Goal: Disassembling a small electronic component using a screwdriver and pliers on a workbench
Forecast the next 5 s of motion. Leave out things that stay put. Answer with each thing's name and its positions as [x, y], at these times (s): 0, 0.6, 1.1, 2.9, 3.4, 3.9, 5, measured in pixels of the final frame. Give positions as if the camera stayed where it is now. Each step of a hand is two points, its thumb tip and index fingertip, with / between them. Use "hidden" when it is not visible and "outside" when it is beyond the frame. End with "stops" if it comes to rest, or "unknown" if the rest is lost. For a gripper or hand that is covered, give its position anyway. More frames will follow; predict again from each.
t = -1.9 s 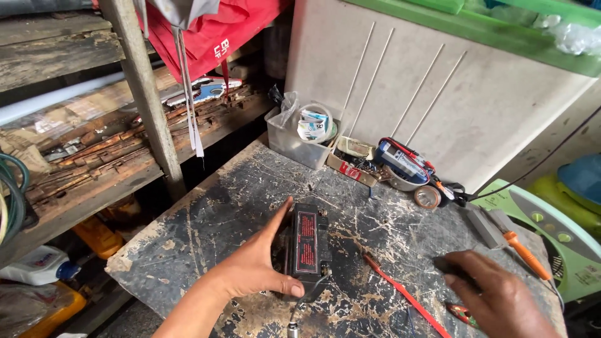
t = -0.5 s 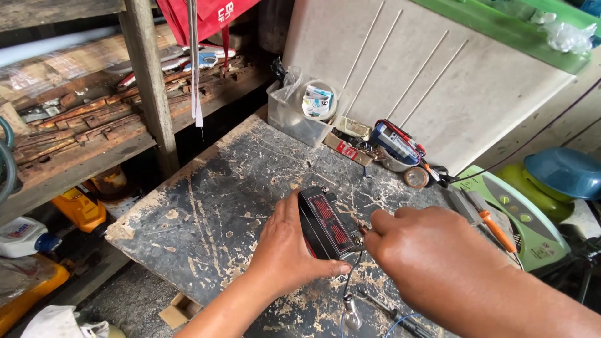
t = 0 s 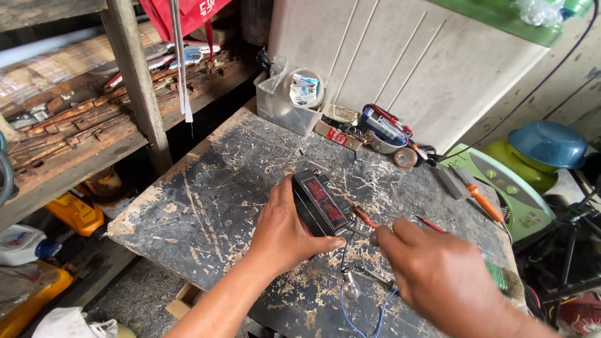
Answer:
red and blue screwdriver: [441, 231] [441, 231] [441, 231] hidden outside outside [389, 328]
black-handled screwdriver: [370, 238] [369, 246] [366, 249] [428, 279] stops
right hand: [396, 254]/[384, 238] [383, 264]/[378, 242] [380, 263]/[379, 243] unknown

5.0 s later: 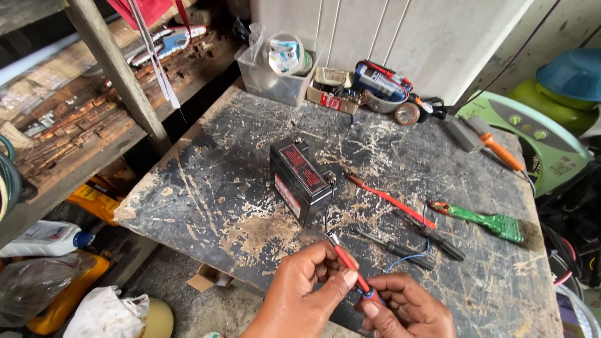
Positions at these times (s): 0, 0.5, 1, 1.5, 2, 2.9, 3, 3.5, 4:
red and blue screwdriver: [362, 284] [382, 260] [365, 188] [360, 189] [361, 195] [364, 206] [362, 212] [344, 207] [339, 211]
left hand: [355, 270]/[357, 268] [366, 264]/[365, 251] [316, 208]/[263, 139] [312, 203]/[259, 135] [316, 206]/[268, 140] [317, 199]/[267, 139] [318, 201]/[267, 140] [316, 193]/[265, 140] [317, 192]/[274, 125]
right hand: [365, 303]/[367, 283] [385, 282]/[385, 257] [376, 203]/[365, 188] [379, 198]/[377, 191] [356, 160]/[360, 175] [371, 221]/[360, 204] [372, 229]/[359, 206] [361, 232]/[350, 211] [339, 237]/[342, 217]

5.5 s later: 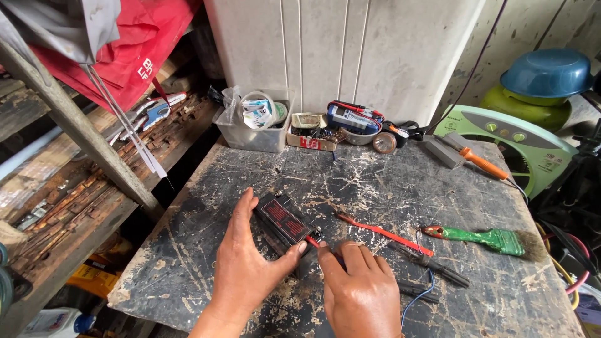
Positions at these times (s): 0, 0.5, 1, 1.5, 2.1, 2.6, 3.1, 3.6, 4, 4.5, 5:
small black battery: [284, 228] [284, 228] [284, 232] [287, 235] [341, 264] [344, 266] [337, 273] [332, 278] [341, 275] [346, 271] [348, 271]
black battery cover strip with red print: [285, 221] [287, 220] [255, 216] [225, 212] stops
red and blue screwdriver: [316, 244] [310, 240] [303, 237] [364, 245] [428, 266] [431, 262] [376, 264] [365, 261] [370, 266] [384, 269] [387, 270]
left hand: [301, 245]/[248, 188] [301, 246]/[251, 190] [295, 238]/[262, 193] [287, 244]/[248, 209] [334, 286]/[295, 251] [332, 302]/[298, 240] [294, 286]/[310, 276] [305, 276]/[317, 275] [315, 277]/[317, 275] [312, 277]/[314, 276] [310, 276]/[312, 276]
right hand: [328, 268]/[322, 250] [316, 263]/[313, 240] [329, 270]/[315, 242] [372, 260]/[363, 244] [424, 274]/[416, 257] [435, 264]/[426, 255] [391, 267]/[366, 272] [372, 269]/[358, 267] [379, 270]/[361, 266] [383, 276]/[372, 269] [390, 278]/[377, 270]

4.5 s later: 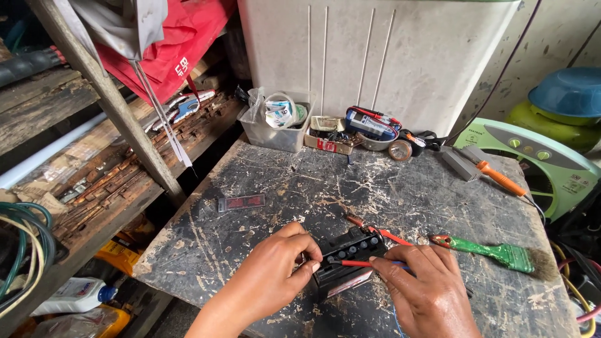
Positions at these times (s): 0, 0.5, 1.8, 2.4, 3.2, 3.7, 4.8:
red and blue screwdriver: [383, 265] [386, 266] [384, 250] [387, 249] [385, 251] [393, 252] [387, 246]
small black rubber cap: [330, 259] [330, 259] [330, 259] hidden hidden hidden [277, 219]
left hand: [315, 265]/[317, 265] [314, 264]/[315, 265] [313, 269]/[311, 266] [310, 264]/[307, 271] [299, 262]/[304, 269] [312, 269]/[312, 265] [283, 229]/[288, 227]
right hand: [382, 271]/[372, 264] [388, 273]/[377, 265] [403, 264]/[372, 254] [400, 263]/[373, 253] [399, 264]/[374, 254] [408, 266]/[379, 255] [390, 250]/[374, 249]

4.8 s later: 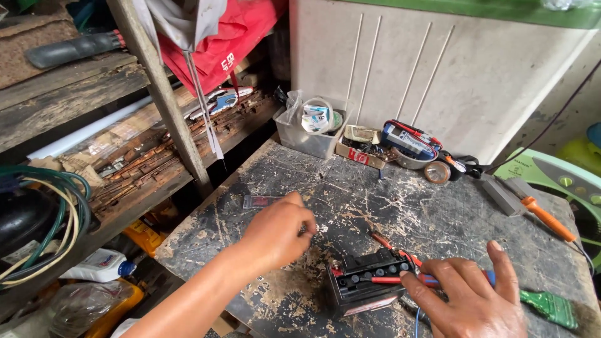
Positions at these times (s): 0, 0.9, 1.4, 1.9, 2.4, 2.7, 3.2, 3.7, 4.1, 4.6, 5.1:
red and blue screwdriver: [423, 279] [417, 286] [426, 285] [422, 278] [437, 277] [457, 282] [461, 284] [453, 281] [451, 280] [432, 275] [432, 278]
small black rubber cap: [355, 279] [344, 268] [337, 262] [284, 249] hidden hidden hidden hidden hidden hidden hidden
left hand: [309, 240]/[314, 239] [355, 281]/[360, 275] [332, 260]/[340, 263] [268, 260]/[268, 257] [324, 248]/[333, 242] [360, 275]/[368, 279] [358, 274]/[359, 275] [355, 278]/[360, 275] [357, 275]/[364, 271] [356, 280]/[357, 276] [360, 279]/[363, 271]
right hand: [424, 284]/[407, 280] [410, 296]/[404, 287] [436, 290]/[411, 286] [443, 280]/[410, 273] [458, 282]/[424, 282] [459, 293]/[439, 288] [464, 295]/[444, 289] [457, 291]/[432, 281] [468, 288]/[433, 281] [435, 287]/[418, 277] [441, 282]/[414, 279]

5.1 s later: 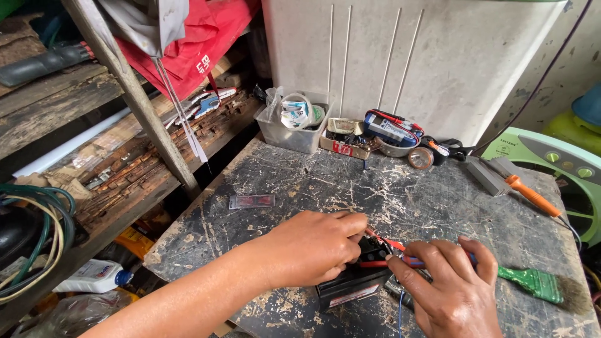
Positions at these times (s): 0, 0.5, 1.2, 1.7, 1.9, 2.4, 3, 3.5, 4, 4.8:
red and blue screwdriver: [408, 261] [405, 267] [427, 250] [422, 252] [416, 251] [425, 260] [436, 257] [433, 249] [437, 251] [440, 252]
small black rubber cap: [358, 259] [358, 259] [358, 259] [358, 259] [358, 259] [331, 251] [299, 240] [280, 246] [266, 251] hidden
left hand: [340, 268]/[343, 260] [336, 261]/[338, 260] [263, 262]/[263, 254] [267, 262]/[271, 250] [302, 241]/[303, 232] [353, 259]/[357, 258] [290, 237]/[299, 240] [243, 245]/[249, 250] [259, 261]/[263, 251] [344, 253]/[348, 246]
right hand: [417, 264]/[391, 263] [418, 270]/[387, 267] [438, 248]/[410, 248] [429, 251]/[409, 259] [422, 258]/[405, 261] [425, 268]/[403, 262] [436, 262]/[417, 256] [429, 262]/[415, 245] [431, 258]/[417, 252] [449, 261]/[424, 256]

